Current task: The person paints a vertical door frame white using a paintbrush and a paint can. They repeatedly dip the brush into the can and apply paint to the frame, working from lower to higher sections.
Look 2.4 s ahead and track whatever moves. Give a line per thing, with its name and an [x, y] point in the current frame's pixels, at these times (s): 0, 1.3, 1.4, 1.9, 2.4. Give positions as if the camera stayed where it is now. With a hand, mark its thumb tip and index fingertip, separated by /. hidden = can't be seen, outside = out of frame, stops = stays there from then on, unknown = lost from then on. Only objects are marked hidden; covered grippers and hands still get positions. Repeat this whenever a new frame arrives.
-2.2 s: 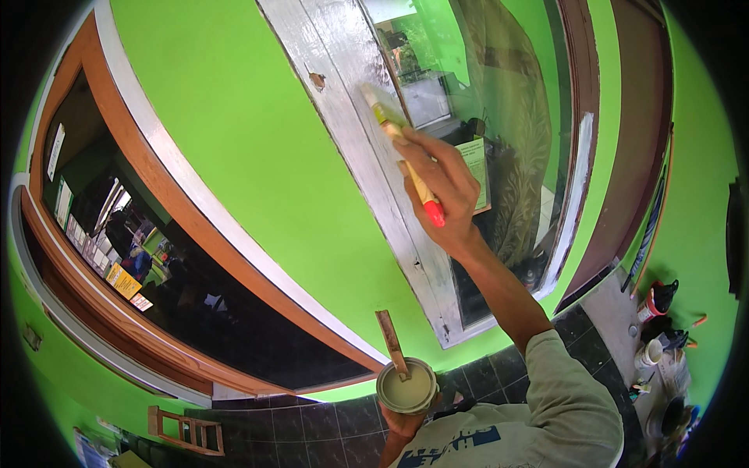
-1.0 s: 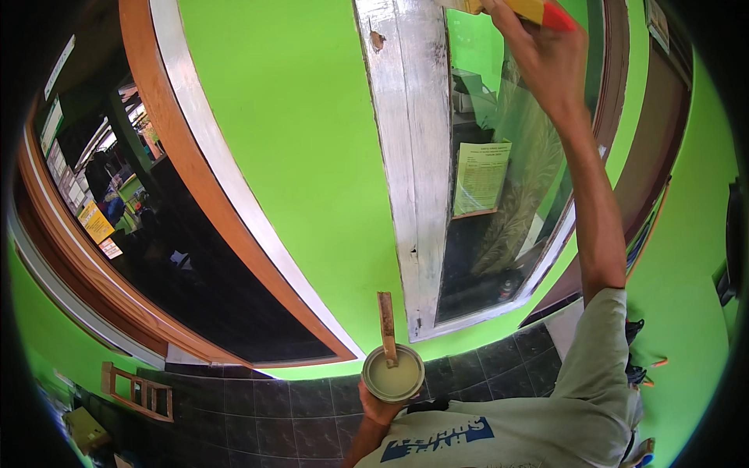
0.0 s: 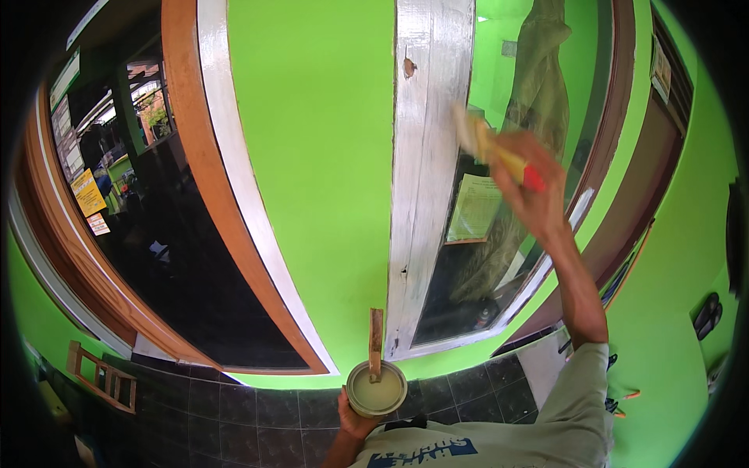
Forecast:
yellow paintbrush with red tip: [496, 149] outside outside [513, 99] hidden
right hand: [499, 150]/[497, 134] outside outside [509, 90]/[507, 82] outside

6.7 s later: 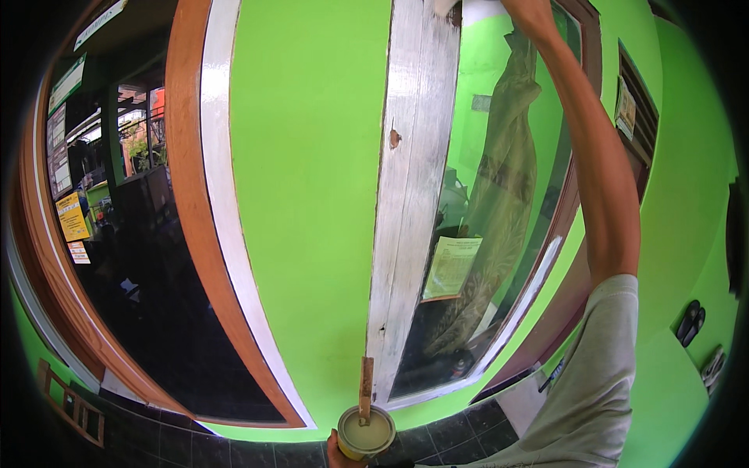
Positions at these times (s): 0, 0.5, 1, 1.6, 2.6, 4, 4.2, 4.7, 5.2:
yellow paintbrush with red tip: [451, 5] [479, 45] [489, 41] [502, 37] [511, 18] [516, 16] [508, 38] [481, 108] [471, 94]
right hand: outside [471, 41]/[473, 41] outside [495, 28]/[492, 29] [507, 15]/[506, 22] [509, 14]/[512, 14] outside [478, 112]/[471, 95] outside

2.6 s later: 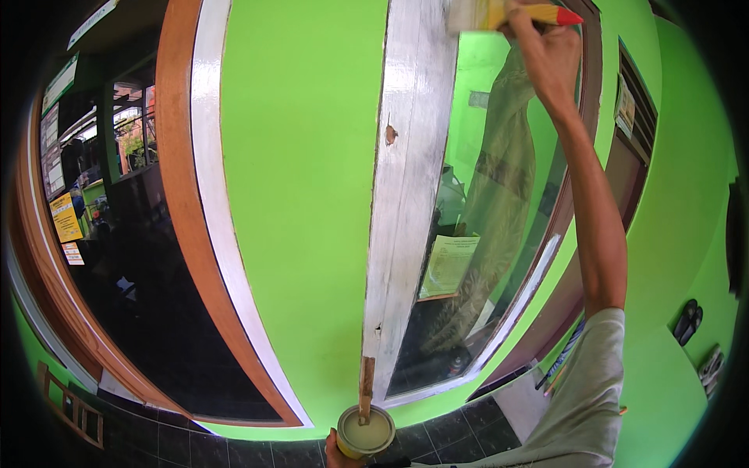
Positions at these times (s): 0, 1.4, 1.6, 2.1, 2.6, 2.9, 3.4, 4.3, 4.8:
yellow paintbrush with red tip: [513, 13] [518, 10] [509, 33] [480, 104] [470, 89] [464, 81] [436, 272] [434, 292] [439, 245]
open paint can with wooden stir stick: [365, 432] [365, 431] [362, 429] [363, 431] [362, 431] [364, 432] [364, 434] [357, 439] [343, 440]
left hand: [333, 426]/[364, 421] [331, 426]/[354, 418] [330, 426]/[352, 419] [330, 427]/[353, 420] [329, 428]/[355, 418] [327, 428]/[354, 418] [329, 430]/[356, 419] [325, 436]/[349, 423] [313, 432]/[343, 422]
right hand: [508, 9]/[507, 16] [510, 9]/[514, 9] outside [478, 108]/[470, 90] outside [469, 94]/[451, 64] [443, 276]/[427, 257] [437, 299]/[433, 281] [419, 260]/[432, 237]

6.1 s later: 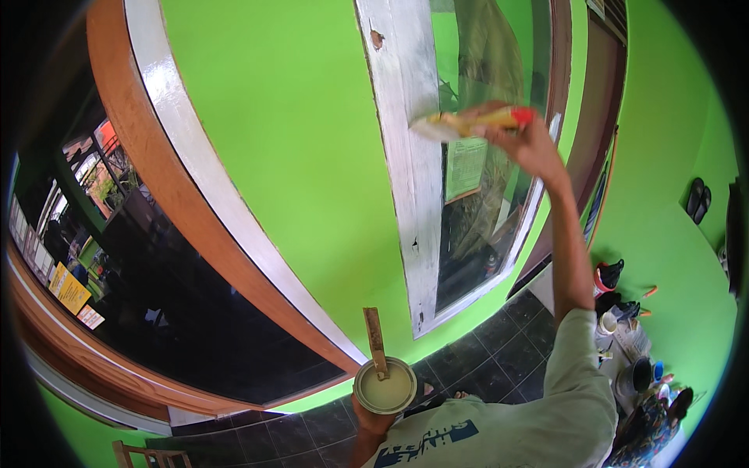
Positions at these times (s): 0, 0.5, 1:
yellow paintbrush with red tip: [470, 123] [462, 18] [458, 129]
open paint can with wooden stir stick: [385, 387] [399, 381] [406, 379]
left hand: [355, 386]/[381, 369] [370, 380]/[392, 362] [372, 383]/[396, 361]
right hand: [475, 131]/[468, 120] [463, 34]/[449, 8] [464, 143]/[449, 120]

